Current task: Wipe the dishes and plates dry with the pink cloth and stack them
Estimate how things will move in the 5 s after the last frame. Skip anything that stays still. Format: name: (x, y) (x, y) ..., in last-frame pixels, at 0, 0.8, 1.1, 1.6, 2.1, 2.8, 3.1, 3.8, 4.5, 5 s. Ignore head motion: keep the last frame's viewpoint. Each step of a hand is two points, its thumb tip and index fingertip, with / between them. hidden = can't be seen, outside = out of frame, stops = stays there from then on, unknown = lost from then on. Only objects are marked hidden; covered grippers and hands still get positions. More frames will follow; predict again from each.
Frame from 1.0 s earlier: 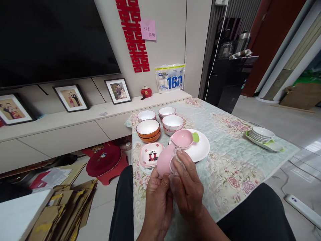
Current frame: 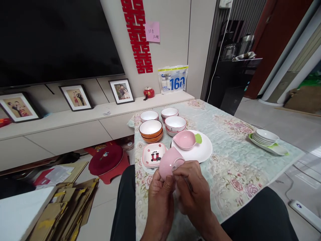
pink bowl with green leaf handle: (171, 163) (174, 164) (177, 168) (181, 172) (182, 171) (175, 181) (185, 185) (185, 176) (174, 183) (170, 180)
pink cloth: (179, 191) (184, 185) (181, 193) (194, 191) (195, 197) (197, 193) (199, 191) (198, 198) (201, 184) (202, 175)
left hand: (174, 173)/(172, 163) (178, 174)/(176, 164) (182, 177)/(182, 173) (178, 186)/(178, 177) (176, 188)/(176, 170) (182, 183)/(177, 192) (186, 194)/(182, 198) (178, 185)/(179, 170) (164, 170)/(171, 167) (154, 176)/(165, 163)
right hand: (182, 173)/(175, 177) (190, 170)/(183, 167) (183, 176)/(174, 175) (197, 156)/(189, 151) (196, 155)/(189, 164) (180, 178)/(173, 164) (198, 162)/(187, 165) (200, 156)/(193, 165) (183, 177)/(177, 172) (205, 157)/(198, 152)

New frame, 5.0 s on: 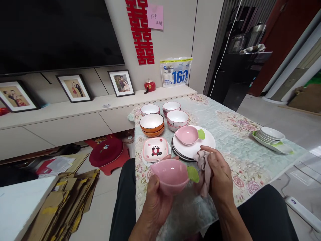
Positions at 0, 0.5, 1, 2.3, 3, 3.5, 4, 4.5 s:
pink bowl with green leaf handle: (172, 176) (167, 172) (165, 173) (180, 194) (159, 175) (165, 177) (228, 166) (257, 143)
pink cloth: (203, 171) (190, 172) (186, 172) (183, 168) (186, 184) (201, 202) stops
left hand: (156, 172)/(167, 158) (154, 173)/(161, 157) (156, 175)/(161, 158) (173, 176)/(180, 168) (149, 174)/(153, 168) (147, 177)/(158, 173) unknown
right hand: (209, 154)/(201, 149) (188, 165)/(181, 158) (183, 177)/(180, 173) (189, 172)/(182, 167) (183, 175)/(181, 177) (189, 174)/(188, 187) (244, 169)/(244, 183) (267, 149)/(276, 157)

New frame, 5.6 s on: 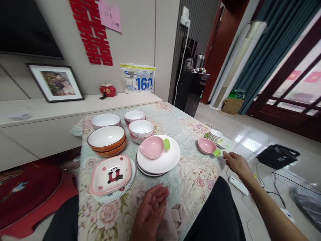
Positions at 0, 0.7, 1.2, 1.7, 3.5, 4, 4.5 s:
pink bowl with green leaf handle: (152, 147) (152, 148) (151, 157) (141, 198) (141, 164) (142, 165) hidden
pink cloth: (173, 220) (173, 220) (173, 220) (173, 220) (164, 153) (163, 153) (164, 151)
left hand: (165, 200)/(163, 188) (162, 200)/(160, 188) (153, 198)/(155, 185) (110, 205)/(134, 179) (127, 165)/(134, 150) (126, 168)/(132, 150) unknown
right hand: (221, 152)/(223, 159) (161, 143)/(163, 146) (161, 152)/(165, 155) (166, 181)/(162, 186) (164, 153)/(158, 152) (161, 156)/(156, 156) (162, 159)/(159, 160)

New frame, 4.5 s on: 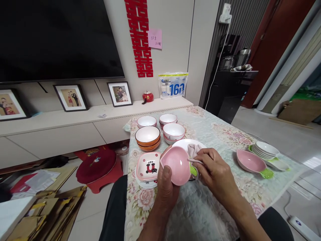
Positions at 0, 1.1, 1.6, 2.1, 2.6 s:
pink bowl with green leaf handle: hidden (190, 177) (184, 172) (183, 172) (186, 166)
pink cloth: (195, 155) (197, 156) (183, 163) (191, 160) (183, 177)
right hand: (195, 163)/(192, 163) (202, 164)/(194, 153) (187, 176)/(177, 166) (192, 172)/(184, 163) (189, 188)/(182, 188)

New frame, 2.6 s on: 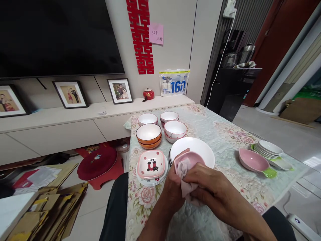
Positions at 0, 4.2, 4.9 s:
pink bowl with green leaf handle: (190, 165) hidden (197, 164)
pink cloth: (186, 176) (215, 190) (217, 170)
right hand: (193, 187)/(186, 188) (208, 174)/(202, 166) (218, 163)/(209, 148)

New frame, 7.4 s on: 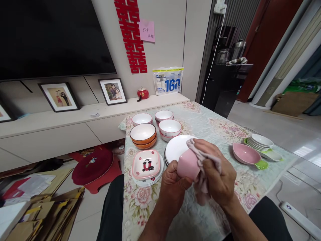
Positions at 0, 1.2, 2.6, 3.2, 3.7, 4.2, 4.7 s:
pink bowl with green leaf handle: (189, 165) (188, 164) (174, 155) (175, 155) (177, 156) (179, 157) (189, 166)
pink cloth: (205, 167) (187, 166) (191, 152) (188, 160) (189, 163) (192, 168) (205, 171)
left hand: (192, 178)/(187, 172) (189, 172)/(190, 170) (173, 160)/(173, 146) (175, 161)/(175, 150) (177, 162)/(178, 152) (181, 165)/(182, 157) (185, 170)/(188, 164)
right hand: (202, 161)/(194, 146) (188, 178)/(177, 164) (192, 167)/(184, 162) (192, 169)/(185, 166) (192, 170)/(185, 168) (192, 169)/(185, 160) (207, 150)/(203, 145)

